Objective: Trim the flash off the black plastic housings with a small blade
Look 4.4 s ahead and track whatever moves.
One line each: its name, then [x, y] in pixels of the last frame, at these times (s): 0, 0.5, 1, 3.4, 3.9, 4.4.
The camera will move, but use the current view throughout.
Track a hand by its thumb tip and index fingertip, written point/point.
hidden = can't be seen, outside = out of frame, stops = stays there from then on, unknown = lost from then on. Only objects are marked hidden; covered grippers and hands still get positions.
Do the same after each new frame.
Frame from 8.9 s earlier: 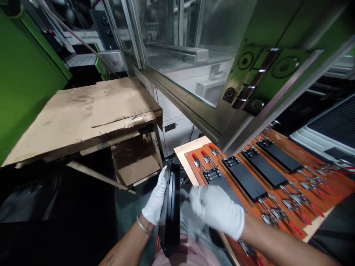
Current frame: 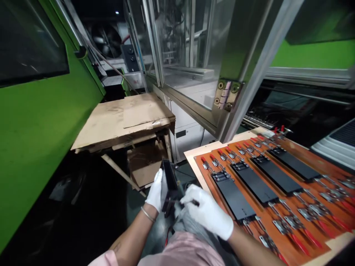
black plastic housing: hidden hidden [163, 186] hidden [171, 183] [174, 181]
small thin metal blade: [182, 202] [175, 206] [177, 189] [181, 199] [184, 197] [187, 194]
right hand: [190, 198]/[186, 202] [179, 205]/[176, 210] [184, 195]/[182, 198] [191, 201]/[189, 205] [193, 197]/[195, 201] [195, 193]/[199, 198]

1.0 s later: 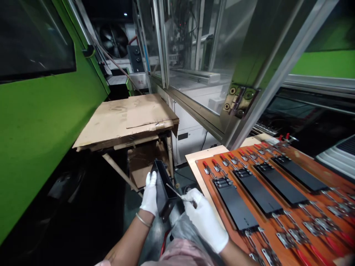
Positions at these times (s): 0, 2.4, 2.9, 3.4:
black plastic housing: [163, 190] hidden [172, 187] [175, 186]
small thin metal blade: [179, 194] [183, 206] [186, 204] [189, 200]
right hand: [186, 201]/[183, 204] [194, 208]/[191, 212] [195, 204]/[198, 209] [198, 201]/[202, 206]

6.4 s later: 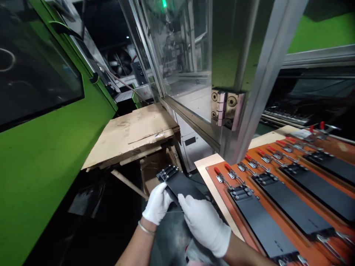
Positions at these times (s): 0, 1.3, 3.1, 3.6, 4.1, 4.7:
black plastic housing: [182, 187] [183, 189] hidden [181, 179] [179, 183] [178, 188]
small thin metal blade: hidden [166, 201] [167, 189] [177, 182] [177, 176] [176, 179]
right hand: [191, 208]/[180, 196] [177, 203]/[172, 211] [174, 195]/[167, 200] [176, 196]/[169, 201] [180, 188]/[175, 195] [180, 186]/[175, 193]

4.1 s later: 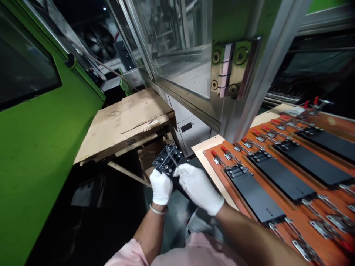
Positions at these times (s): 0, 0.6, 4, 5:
black plastic housing: [177, 167] [176, 172] [175, 165] [169, 194]
small thin metal blade: [174, 161] [173, 164] hidden [191, 181]
right hand: [178, 172]/[173, 179] [178, 170]/[173, 177] [183, 179]/[181, 171] [210, 191]/[199, 191]

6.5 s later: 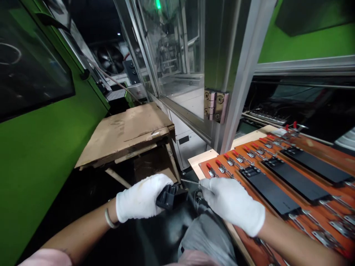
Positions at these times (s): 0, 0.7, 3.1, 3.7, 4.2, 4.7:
black plastic housing: [170, 197] [171, 197] hidden [163, 173] [162, 169] [160, 167]
small thin metal blade: [194, 183] [193, 184] [197, 175] [185, 191] [188, 188] [194, 182]
right hand: [205, 188]/[206, 195] [205, 189]/[206, 195] [198, 181]/[196, 185] [196, 202]/[187, 204] [198, 195]/[189, 195] [201, 190]/[191, 192]

